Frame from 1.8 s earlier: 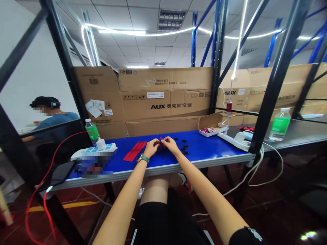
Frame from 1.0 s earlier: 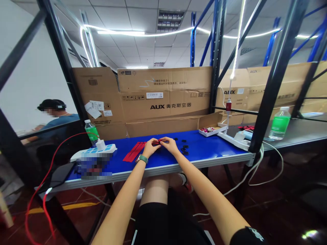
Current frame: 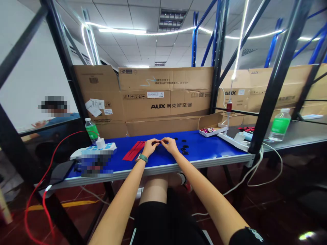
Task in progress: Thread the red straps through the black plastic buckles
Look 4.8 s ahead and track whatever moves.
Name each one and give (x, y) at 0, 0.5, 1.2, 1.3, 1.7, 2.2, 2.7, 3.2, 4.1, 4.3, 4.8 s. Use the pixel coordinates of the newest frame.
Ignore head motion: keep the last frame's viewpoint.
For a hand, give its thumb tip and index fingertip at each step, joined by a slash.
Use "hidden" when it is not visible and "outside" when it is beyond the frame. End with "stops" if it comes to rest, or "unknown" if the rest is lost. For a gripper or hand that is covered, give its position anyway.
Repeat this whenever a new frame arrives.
red strap: (137, 150) (137, 150) (137, 150) (137, 150) (137, 150) (137, 150) (137, 150) (136, 152) (160, 148) (160, 148) (155, 149)
black plastic buckle: hidden hidden hidden hidden hidden hidden hidden hidden (161, 142) (160, 143) (147, 140)
left hand: (159, 143)/(160, 142) (160, 144)/(161, 142) (160, 144)/(161, 143) (159, 144)/(160, 144) (157, 140)/(158, 140) (156, 141)/(156, 142) (149, 145)/(151, 144) (149, 146)/(150, 146) (162, 146)/(163, 142) (162, 147)/(162, 141) (149, 142)/(148, 138)
right hand: (161, 141)/(160, 142) (161, 142)/(161, 144) (161, 141)/(163, 141) (160, 142)/(162, 141) (162, 140)/(163, 139) (161, 140)/(162, 140) (161, 146)/(163, 144) (166, 144)/(165, 137) (164, 140)/(162, 138) (164, 141)/(161, 137) (158, 149)/(156, 146)

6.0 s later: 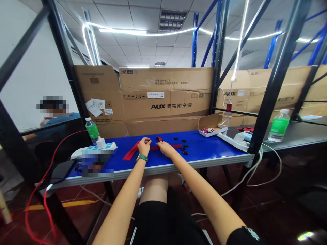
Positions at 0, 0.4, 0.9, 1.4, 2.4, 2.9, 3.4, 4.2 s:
red strap: (169, 146) (171, 145) (172, 145) (170, 144) (160, 142) (161, 141) (160, 144) (164, 146)
black plastic buckle: (149, 141) (152, 141) (154, 141) (156, 140) (157, 142) (159, 141) (155, 142) (156, 142)
left hand: (150, 141)/(150, 139) (150, 141)/(152, 139) (153, 141)/(154, 140) (157, 142)/(158, 140) (158, 144)/(158, 142) (160, 143)/(160, 142) (155, 142)/(155, 140) (155, 141)/(157, 140)
right hand: (160, 147)/(156, 145) (162, 145)/(160, 142) (161, 143)/(160, 142) (162, 143)/(160, 143) (161, 143)/(159, 142) (161, 143)/(162, 142) (159, 148)/(159, 143) (157, 147)/(159, 144)

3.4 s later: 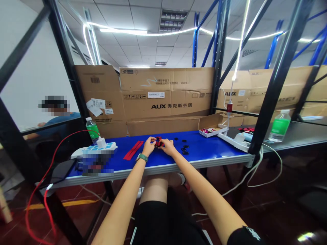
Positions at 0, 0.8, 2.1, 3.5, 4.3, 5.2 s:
left hand: (155, 142)/(156, 140) (156, 141)/(157, 140) (161, 148)/(161, 149) stops
right hand: (159, 147)/(159, 143) (157, 147)/(159, 143) (177, 141)/(177, 141) (173, 142)/(172, 141) (173, 143)/(174, 140) (166, 142)/(162, 142)

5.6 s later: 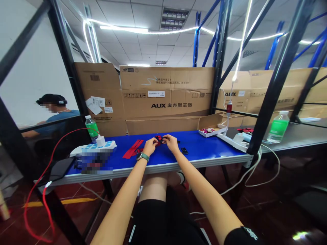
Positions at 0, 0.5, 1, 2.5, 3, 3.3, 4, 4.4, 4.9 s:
black plastic buckle: (163, 140) (162, 139) (161, 140) (170, 140) (158, 139) (157, 139) (158, 139) (158, 140) hidden
right hand: (163, 139)/(162, 138) (165, 140)/(161, 139) (163, 143)/(161, 141) (169, 139)/(170, 138) (162, 140)/(160, 141) (161, 142)/(159, 143) (161, 141)/(161, 144) (160, 142)/(159, 142) (162, 138)/(163, 137)

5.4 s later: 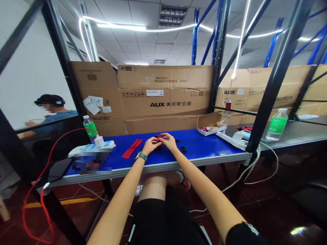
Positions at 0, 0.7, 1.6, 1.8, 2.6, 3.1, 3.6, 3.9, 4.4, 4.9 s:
left hand: (161, 143)/(159, 141) (159, 139)/(157, 139) (159, 141)/(158, 141) (159, 141)/(158, 141) (157, 138)/(159, 139) (157, 142)/(159, 141) (159, 140)/(158, 139) (153, 138)/(153, 138) (147, 141)/(149, 139) (145, 146)/(143, 143)
right hand: (160, 139)/(160, 135) (161, 137)/(160, 139) (160, 138)/(160, 141) (160, 139)/(159, 141) (161, 138)/(162, 137) (159, 139)/(159, 139) (162, 136)/(162, 136) (159, 137)/(158, 139) (158, 143)/(161, 140) (158, 144)/(157, 144)

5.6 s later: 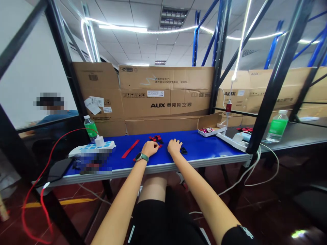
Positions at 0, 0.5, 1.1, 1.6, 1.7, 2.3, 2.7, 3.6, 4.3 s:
red strap: (146, 152) (157, 151) (155, 148) (160, 146) (160, 146) (169, 143) (165, 141) (167, 143) (157, 148)
black plastic buckle: (167, 141) (159, 140) (145, 137) (146, 139) (146, 138) (155, 139) (157, 140) stops
left hand: (157, 146)/(158, 147) (159, 143)/(160, 139) (145, 138)/(147, 135) (143, 139)/(147, 136) (145, 139)/(148, 137) (154, 140)/(155, 139) (157, 141)/(157, 140) (158, 142)/(158, 141) (157, 142)/(159, 142)
right hand: (172, 143)/(171, 142) (162, 140)/(160, 137) (157, 148)/(158, 147) (160, 147)/(155, 144) (158, 147)/(156, 147) (163, 139)/(163, 139) (160, 142)/(160, 144) (160, 141)/(160, 140) (163, 141)/(160, 140)

